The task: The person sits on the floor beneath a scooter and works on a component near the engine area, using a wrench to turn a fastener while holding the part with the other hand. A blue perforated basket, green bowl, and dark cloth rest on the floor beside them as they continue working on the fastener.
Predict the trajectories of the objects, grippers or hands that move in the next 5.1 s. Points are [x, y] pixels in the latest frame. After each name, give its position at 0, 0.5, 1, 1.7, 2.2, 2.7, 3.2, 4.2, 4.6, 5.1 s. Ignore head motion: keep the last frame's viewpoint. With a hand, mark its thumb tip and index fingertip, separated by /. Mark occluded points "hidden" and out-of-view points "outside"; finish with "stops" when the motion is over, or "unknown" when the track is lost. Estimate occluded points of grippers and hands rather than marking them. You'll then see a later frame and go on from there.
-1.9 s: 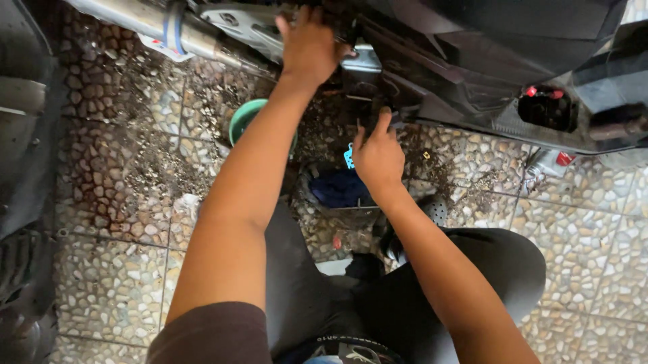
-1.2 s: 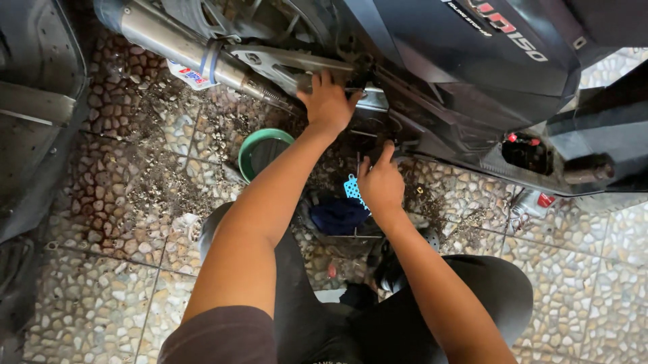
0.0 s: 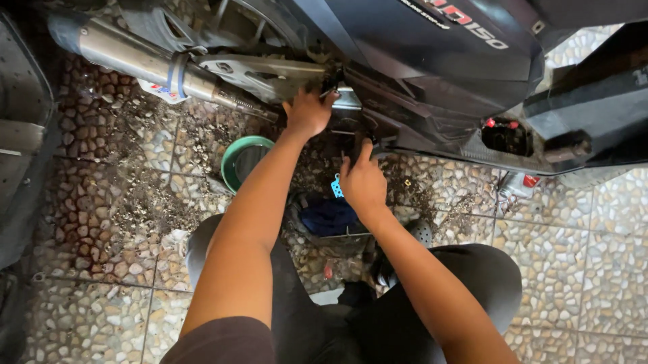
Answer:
left hand: [337, 94]/[319, 86] [326, 89]/[309, 78] [327, 94]/[307, 83] [321, 102]/[299, 92] [318, 125]/[323, 104] [317, 108]/[323, 99] [322, 89]/[324, 79] [317, 112]/[324, 99] [318, 92]/[319, 86] [317, 95]/[321, 86]

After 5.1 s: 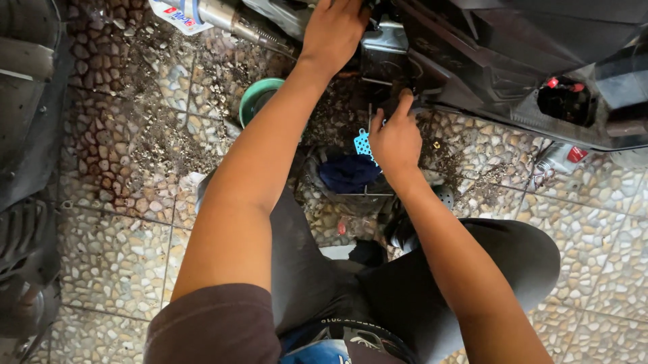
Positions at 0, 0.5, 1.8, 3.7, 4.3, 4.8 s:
silver metal wrench: [372, 22] [359, 37] hidden hidden [369, 30] [370, 33]
left hand: [353, 23]/[359, 13] [333, 45]/[345, 37] unknown

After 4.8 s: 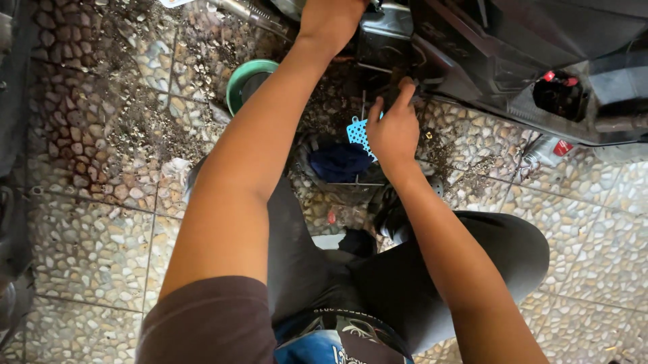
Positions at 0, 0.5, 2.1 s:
left hand: outside/[360, 2] [350, 12]/[352, 10] [347, 22]/[356, 7]

